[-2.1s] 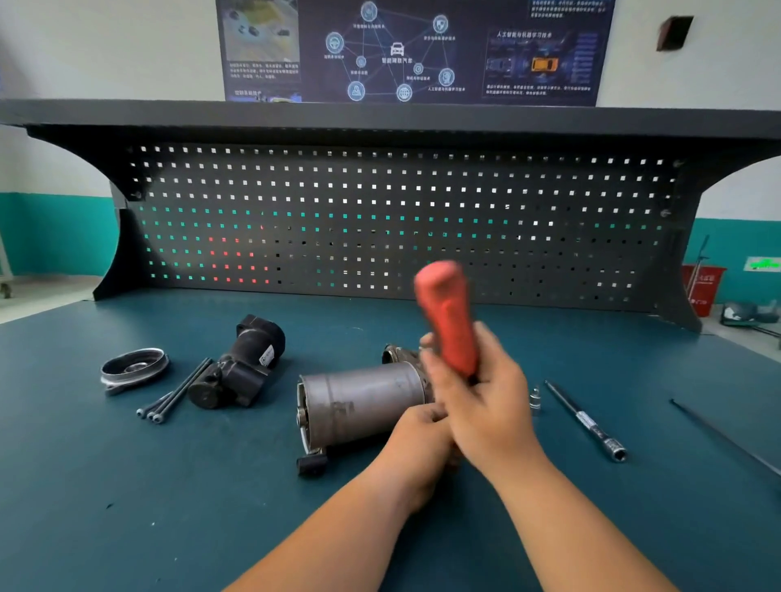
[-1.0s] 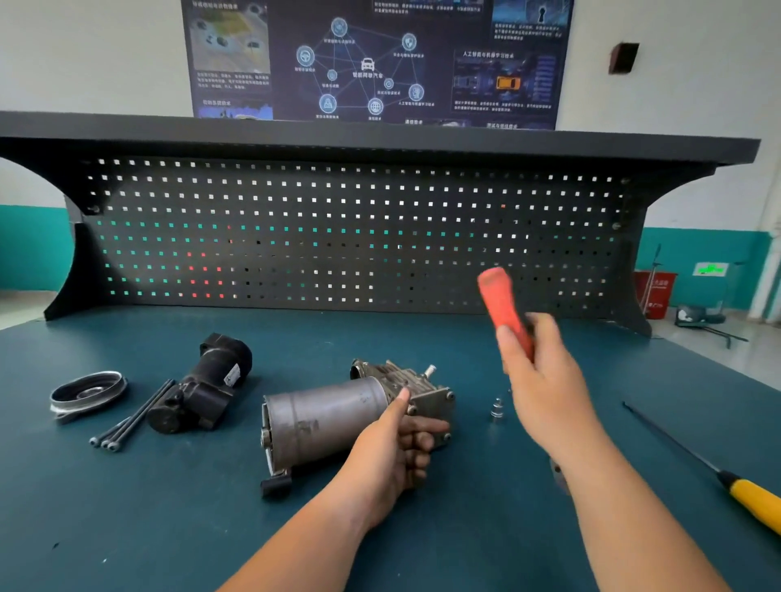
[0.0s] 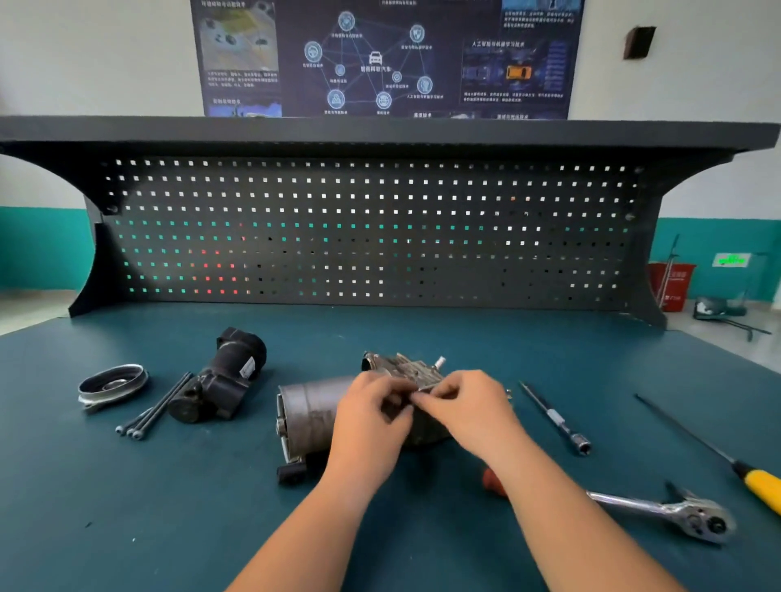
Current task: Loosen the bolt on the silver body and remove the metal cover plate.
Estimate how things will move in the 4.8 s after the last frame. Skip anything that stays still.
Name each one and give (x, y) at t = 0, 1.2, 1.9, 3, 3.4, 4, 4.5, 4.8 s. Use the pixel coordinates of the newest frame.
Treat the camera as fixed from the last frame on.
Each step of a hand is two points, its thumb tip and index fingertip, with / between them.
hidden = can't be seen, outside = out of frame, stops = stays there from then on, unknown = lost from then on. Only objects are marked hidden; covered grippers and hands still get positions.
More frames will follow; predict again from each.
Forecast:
red-handled ratchet wrench: (600, 500) (600, 500) (600, 500) (600, 500) (607, 417) (559, 348) (581, 366) (553, 368)
silver cylindrical compressor body: (342, 409) (362, 403) (359, 405) (353, 409) (343, 404) (354, 407) (343, 407) (361, 405)
short silver bolt: (411, 394) (146, 404) (106, 427) (110, 434) stops
left hand: (407, 407)/(420, 388) (157, 415)/(156, 410) (100, 426)/(100, 421) (437, 416)/(440, 381) (432, 419)/(429, 383) (462, 426)/(451, 397) (428, 385)/(432, 400) (467, 408)/(467, 446)
right hand: (413, 393)/(427, 407) (376, 433)/(364, 416) (392, 410)/(380, 411) (480, 441)/(487, 419) (557, 422)/(572, 415) (572, 308)/(542, 317) (603, 312)/(557, 351) (579, 307)/(540, 368)

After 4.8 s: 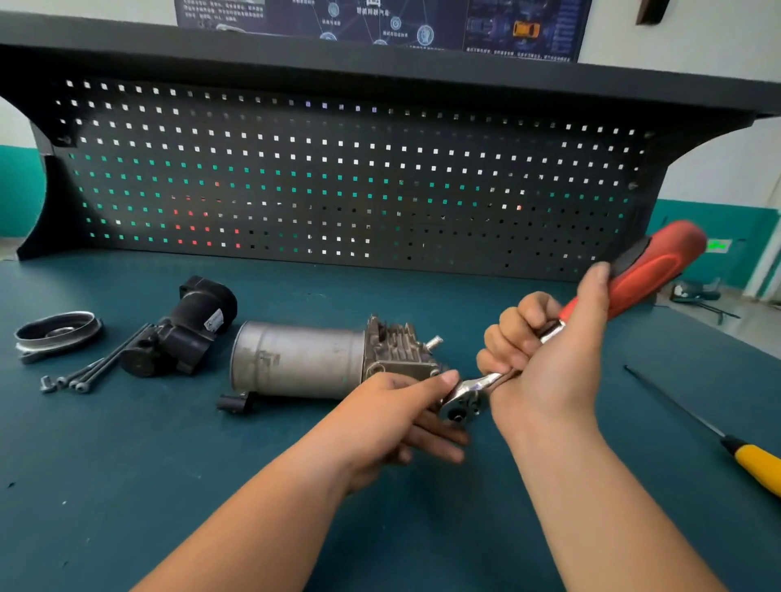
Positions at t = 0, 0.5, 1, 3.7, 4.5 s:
red-handled ratchet wrench: (559, 327) (555, 316) (568, 333) (426, 318) (543, 308)
left hand: (456, 370)/(452, 411) (457, 389)/(453, 404) (452, 378)/(452, 398) (411, 388)/(430, 365) (450, 373)/(443, 406)
right hand: (595, 259)/(544, 327) (512, 273)/(529, 332) (533, 284)/(530, 344) (381, 311)/(397, 353) (495, 280)/(522, 332)

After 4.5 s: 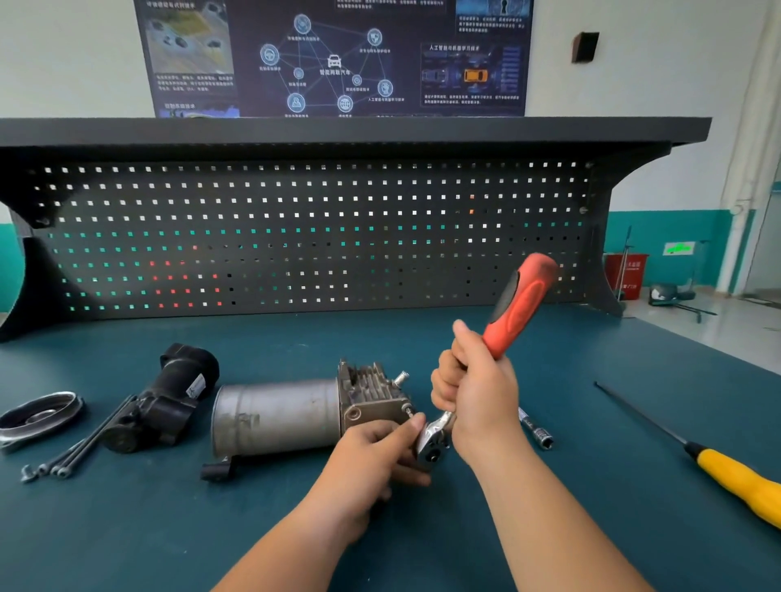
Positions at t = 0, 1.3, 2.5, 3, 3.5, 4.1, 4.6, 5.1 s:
red-handled ratchet wrench: (492, 348) (481, 344) (418, 343) (433, 347) (472, 333) (472, 339) (379, 361) (505, 368)
left hand: (422, 416)/(418, 448) (418, 415)/(433, 434) (419, 423)/(434, 436) (420, 426)/(432, 434) (418, 407)/(422, 429) (417, 417)/(416, 431) (426, 431)/(430, 428) (418, 406)/(418, 421)
right hand: (450, 324)/(475, 372) (497, 320)/(466, 340) (400, 338)/(391, 356) (399, 333)/(406, 361) (457, 317)/(449, 310) (457, 330)/(444, 326) (362, 362)/(354, 353) (486, 351)/(490, 359)

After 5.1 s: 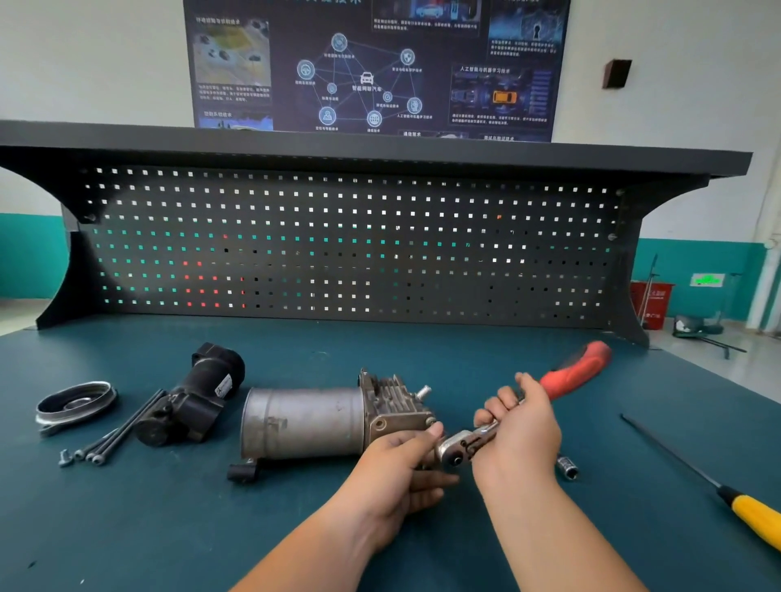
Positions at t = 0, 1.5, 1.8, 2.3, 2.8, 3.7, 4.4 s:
red-handled ratchet wrench: (535, 393) (413, 378) (523, 373) (388, 390) (534, 395) (399, 385) (449, 363)
left hand: (443, 424)/(443, 439) (430, 458)/(441, 460) (442, 426)/(444, 455) (444, 440)/(455, 443) (444, 427)/(437, 447) (430, 460)/(447, 452) (442, 441)/(441, 452)
right hand: (515, 375)/(519, 383) (397, 374)/(395, 381) (523, 353)/(494, 365) (366, 393)/(373, 406) (551, 371)/(520, 377) (369, 384)/(376, 389) (421, 348)/(427, 369)

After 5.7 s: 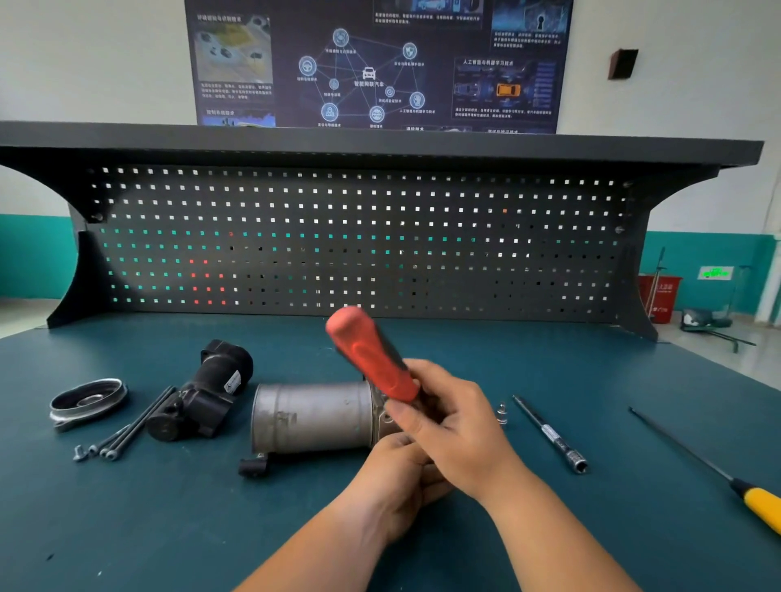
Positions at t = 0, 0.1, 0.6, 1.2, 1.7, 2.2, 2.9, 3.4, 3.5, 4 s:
red-handled ratchet wrench: (409, 393) (401, 403) (542, 388) (478, 348) (425, 373) (539, 377) (479, 351) (491, 349) (432, 366) (509, 358)
left hand: (457, 436)/(474, 437) (450, 431)/(463, 430) (449, 423)/(455, 434) (455, 421)/(458, 438) (451, 435)/(476, 428) (455, 420)/(458, 437) (449, 430)/(459, 435) (459, 424)/(466, 434) (458, 435)/(472, 435) (452, 423)/(461, 433)
right hand: (388, 398)/(381, 374) (375, 416)/(363, 379) (540, 369)/(519, 369) (465, 339)/(454, 328) (413, 382)/(394, 368) (545, 362)/(510, 376) (467, 346)/(443, 378) (486, 338)/(458, 372) (425, 365)/(409, 390) (506, 340)/(472, 370)

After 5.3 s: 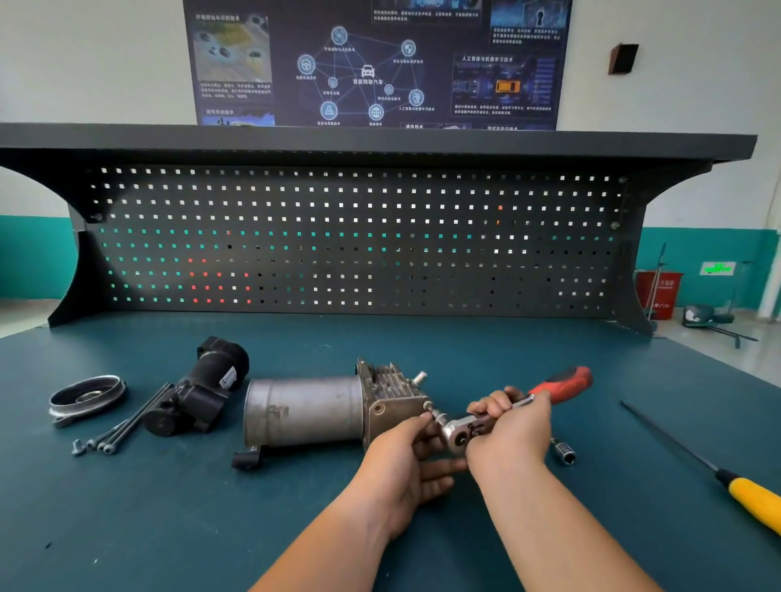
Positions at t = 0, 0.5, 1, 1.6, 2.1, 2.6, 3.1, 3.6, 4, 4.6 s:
red-handled ratchet wrench: (525, 402) (411, 364) (501, 359) (487, 344) (467, 345) (518, 366) (390, 386) (527, 397) (452, 342) (524, 383)
left hand: (430, 415)/(446, 430) (440, 420)/(460, 423) (425, 420)/(445, 423) (432, 428)/(448, 434) (430, 425)/(447, 429) (431, 426)/(445, 434) (448, 405)/(453, 407) (428, 417)/(442, 431) (441, 419)/(458, 427) (441, 413)/(446, 432)
right hand: (539, 383)/(509, 391) (397, 369)/(389, 386) (499, 340)/(472, 371) (483, 336)/(463, 370) (452, 342)/(441, 376) (524, 349)/(500, 378) (374, 392)/(372, 397) (551, 376)/(515, 400) (439, 333)/(430, 368) (536, 359)/(507, 384)

